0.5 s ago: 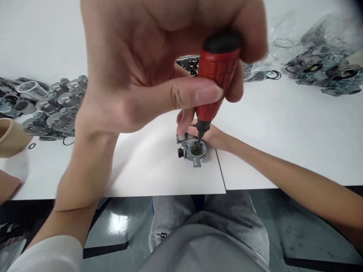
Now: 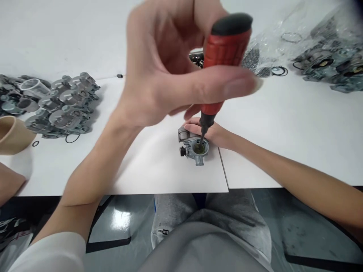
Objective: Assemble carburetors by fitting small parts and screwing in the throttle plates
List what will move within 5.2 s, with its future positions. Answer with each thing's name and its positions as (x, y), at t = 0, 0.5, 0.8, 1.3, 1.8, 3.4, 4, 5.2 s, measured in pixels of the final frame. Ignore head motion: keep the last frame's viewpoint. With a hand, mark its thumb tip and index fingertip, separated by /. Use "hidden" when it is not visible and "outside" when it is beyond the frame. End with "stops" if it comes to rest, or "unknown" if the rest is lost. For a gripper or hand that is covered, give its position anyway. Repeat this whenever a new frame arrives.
gray metal carburetor with brass plate: (195, 146) (195, 146) (195, 146) (195, 146) (194, 146) (190, 143) (286, 108) (344, 57)
right hand: (184, 126)/(183, 133) (185, 126)/(184, 133) (184, 126)/(183, 133) (184, 126)/(182, 133) (182, 128)/(182, 133) (189, 159)/(186, 134) (282, 114)/(290, 92) (326, 60)/(317, 57)

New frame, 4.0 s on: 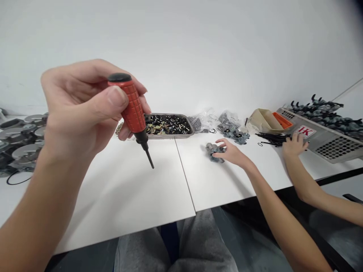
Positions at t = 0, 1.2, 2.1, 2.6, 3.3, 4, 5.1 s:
red-handled screwdriver: (135, 119) (155, 122) (171, 147) (166, 156) (166, 156) hidden (165, 155)
gray metal carburetor with brass plate: (215, 152) (227, 132) hidden hidden hidden hidden hidden
gray metal carburetor body: hidden hidden (10, 157) (4, 157) (12, 157) (167, 150) (160, 170)
left hand: (134, 85)/(141, 91) (158, 110)/(159, 105) (141, 133)/(141, 130) (60, 148)/(43, 140) (67, 146)/(50, 146) (165, 144)/(163, 140) (159, 156)/(157, 156)
right hand: (214, 155)/(215, 144) (223, 132)/(220, 130) (167, 149)/(163, 146) (167, 158)/(156, 156) (169, 158)/(156, 156) (166, 153)/(163, 143) (153, 180)/(158, 168)

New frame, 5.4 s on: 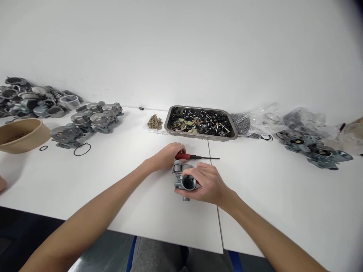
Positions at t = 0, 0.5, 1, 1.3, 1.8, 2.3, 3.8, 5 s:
red-handled screwdriver: (194, 157) (188, 147) stops
left hand: (185, 159)/(183, 156) (184, 148)/(180, 143) (180, 150)/(178, 147) (182, 150)/(179, 148) (181, 149)/(179, 148) (170, 128)/(170, 124) (165, 125)/(163, 125) (172, 134)/(170, 131)
right hand: (175, 189)/(185, 179) (175, 191)/(183, 178) (186, 177)/(184, 170) (202, 146)/(200, 145) (197, 123)/(190, 123) (185, 114)/(186, 112) (175, 132)/(166, 127) (171, 130)/(169, 120)

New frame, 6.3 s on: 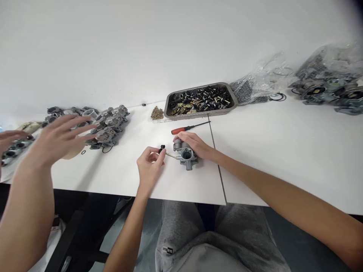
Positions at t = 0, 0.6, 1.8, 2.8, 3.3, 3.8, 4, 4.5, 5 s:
brass throttle shaft with black lever: (167, 153) (178, 157) stops
left hand: (166, 150)/(160, 155) (179, 162)/(177, 161) (172, 159)/(170, 155) (176, 163)/(176, 158) (176, 163)/(176, 163) (176, 163)/(174, 161) (176, 165)/(176, 162) (177, 169)/(176, 157) (174, 165)/(176, 157)

